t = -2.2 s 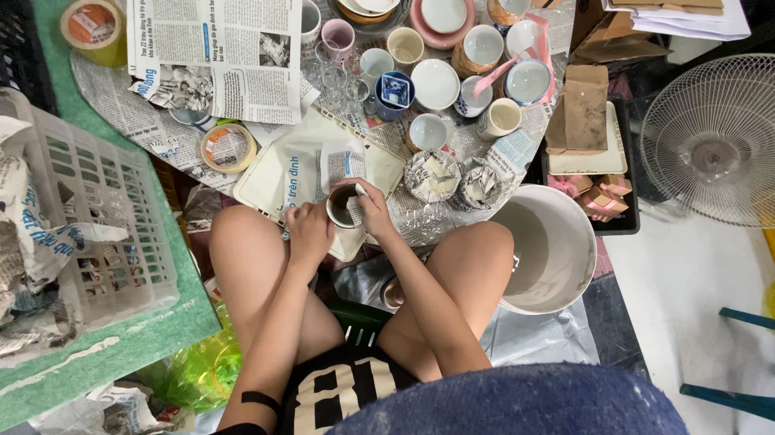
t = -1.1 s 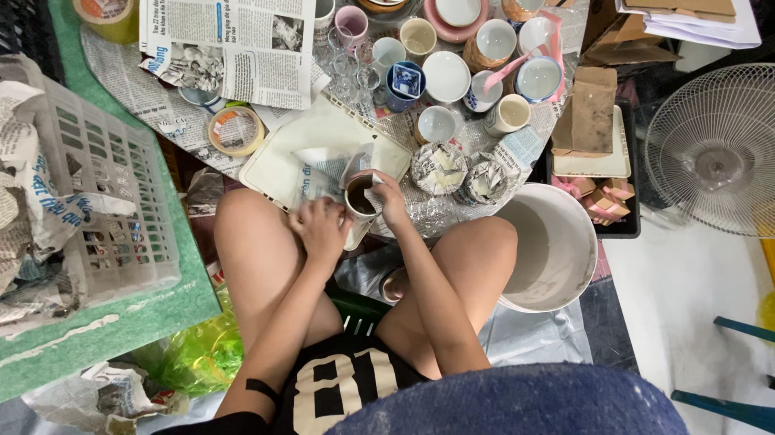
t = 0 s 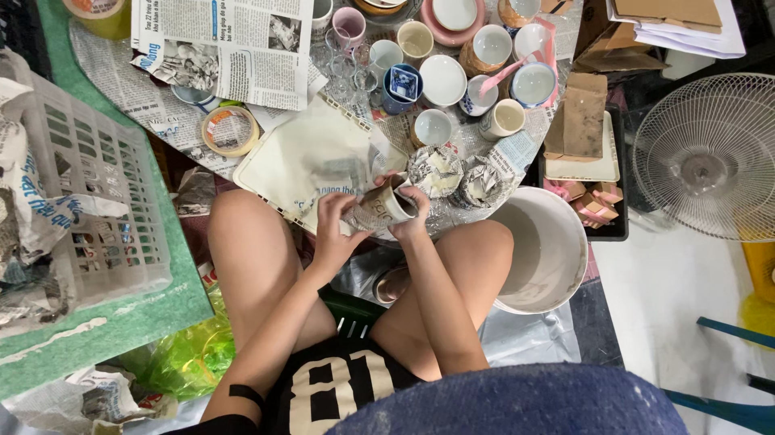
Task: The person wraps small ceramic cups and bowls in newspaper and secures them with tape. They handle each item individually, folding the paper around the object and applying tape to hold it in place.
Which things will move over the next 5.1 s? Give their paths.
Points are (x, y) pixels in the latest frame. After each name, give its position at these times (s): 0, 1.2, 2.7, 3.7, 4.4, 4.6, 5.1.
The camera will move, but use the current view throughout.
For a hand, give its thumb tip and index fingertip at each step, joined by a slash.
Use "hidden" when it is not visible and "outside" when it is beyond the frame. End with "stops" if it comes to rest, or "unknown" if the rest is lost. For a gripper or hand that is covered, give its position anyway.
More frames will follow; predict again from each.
tall brown ceramic cup: (385, 205) (382, 207) (347, 208) hidden hidden (238, 174) (275, 184)
newspaper sheet with blue headline: (345, 187) (340, 193) (366, 195) (329, 200) (302, 187) (366, 163) (407, 145)
left hand: (372, 229)/(353, 197) (367, 237)/(340, 210) (361, 223)/(339, 185) (295, 191)/(259, 172) (248, 191)/(261, 167) (221, 173)/(189, 186) (280, 181)/(236, 171)
right hand: (406, 190)/(388, 176) (405, 192)/(386, 176) (377, 195)/(359, 168) (368, 230)/(391, 160) (359, 222)/(353, 201) (390, 193)/(390, 180) (414, 179)/(401, 174)

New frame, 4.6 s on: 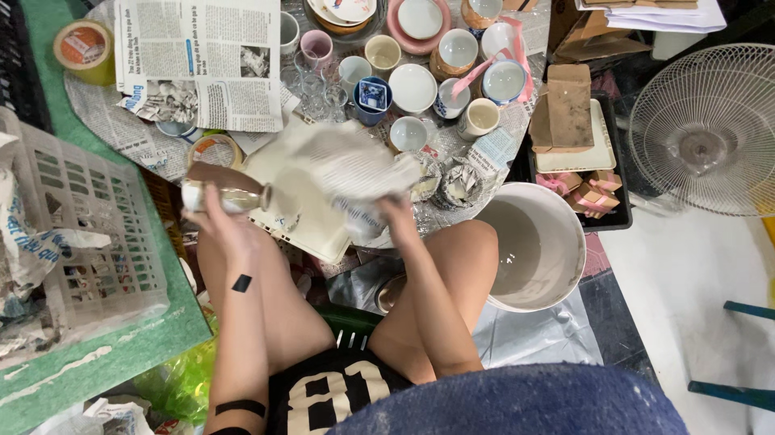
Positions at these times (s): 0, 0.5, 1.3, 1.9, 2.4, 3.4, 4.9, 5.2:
tall brown ceramic cup: (226, 191) (257, 198) (377, 139) (383, 142) (385, 134) stops
newspaper sheet with blue headline: (351, 172) (390, 151) (534, 176) (528, 167) (528, 172) (474, 155) (297, 179) (298, 181)
small orange cup with pale blue interior: (408, 135) (408, 135) (408, 135) (408, 135) (419, 139) (329, 163) (314, 204) (318, 210)
left hand: (210, 191)/(182, 206) (266, 195)/(222, 188) (397, 156)/(373, 116) (400, 157)/(375, 112) (427, 151)/(425, 152) (322, 178)/(319, 166) (316, 230)/(317, 223) (323, 236)/(320, 230)
right hand: (376, 199)/(376, 186) (399, 184)/(388, 179) (525, 187)/(524, 180) (515, 183)/(514, 176) (518, 186)/(517, 178) (471, 194)/(470, 181) (359, 250)/(356, 248) (348, 227)/(347, 220)

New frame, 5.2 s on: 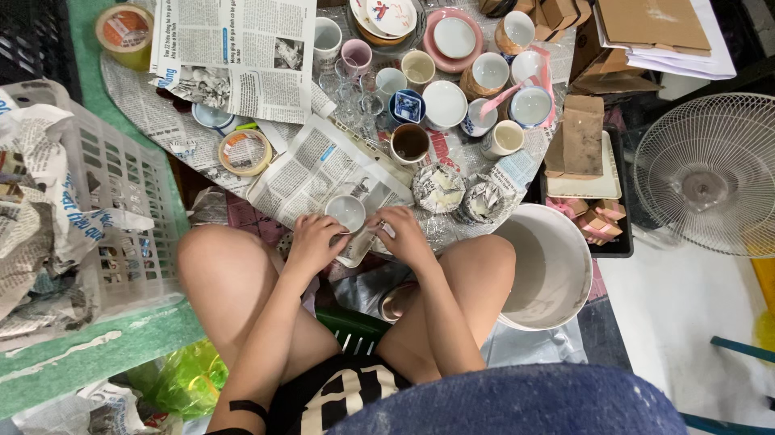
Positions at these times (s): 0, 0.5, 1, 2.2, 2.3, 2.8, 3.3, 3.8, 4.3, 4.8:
small orange cup with pale blue interior: (345, 214) (345, 214) (345, 214) (354, 217) (354, 218) (356, 216) (361, 220) (355, 225) (357, 228) (357, 235)
left hand: (345, 239)/(342, 233) (360, 256)/(335, 233) (346, 238)/(340, 238) (325, 238)/(329, 242) (325, 234)/(327, 237) (350, 256)/(344, 239) (356, 245)/(355, 231) (353, 249)/(351, 237) (362, 249)/(357, 240) (359, 253)/(356, 244)
right hand: (373, 232)/(373, 226) (356, 207)/(352, 207) (369, 241)/(370, 233) (359, 241)/(359, 235) (358, 241)/(358, 237) (359, 239)/(361, 236) (363, 236)/(368, 238) (383, 217)/(388, 210) (376, 217)/(387, 215) (376, 230)/(362, 217)

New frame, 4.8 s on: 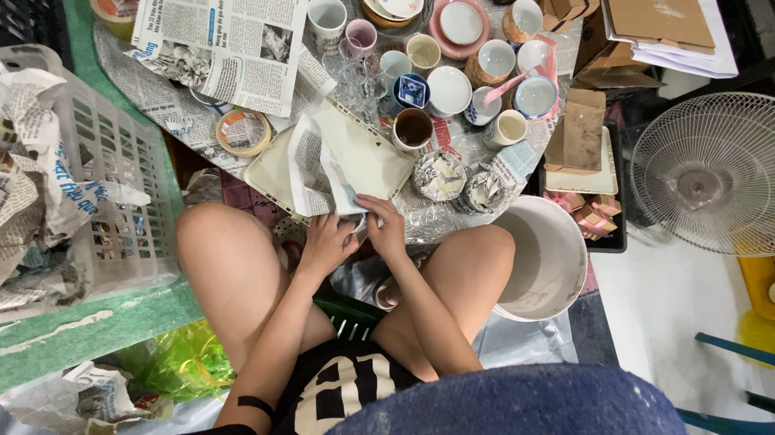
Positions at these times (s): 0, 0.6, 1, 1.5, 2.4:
newspaper sheet with blue headline: (325, 175) (337, 178) (353, 174) stops
left hand: (354, 236)/(351, 227) (353, 233)/(356, 211) (342, 226)/(354, 211) (340, 225)/(347, 216) (350, 231)/(348, 220)
right hand: (372, 214)/(358, 200) (378, 224)/(377, 205) (364, 234)/(358, 218) (360, 232)/(358, 228) (364, 230)/(357, 209)

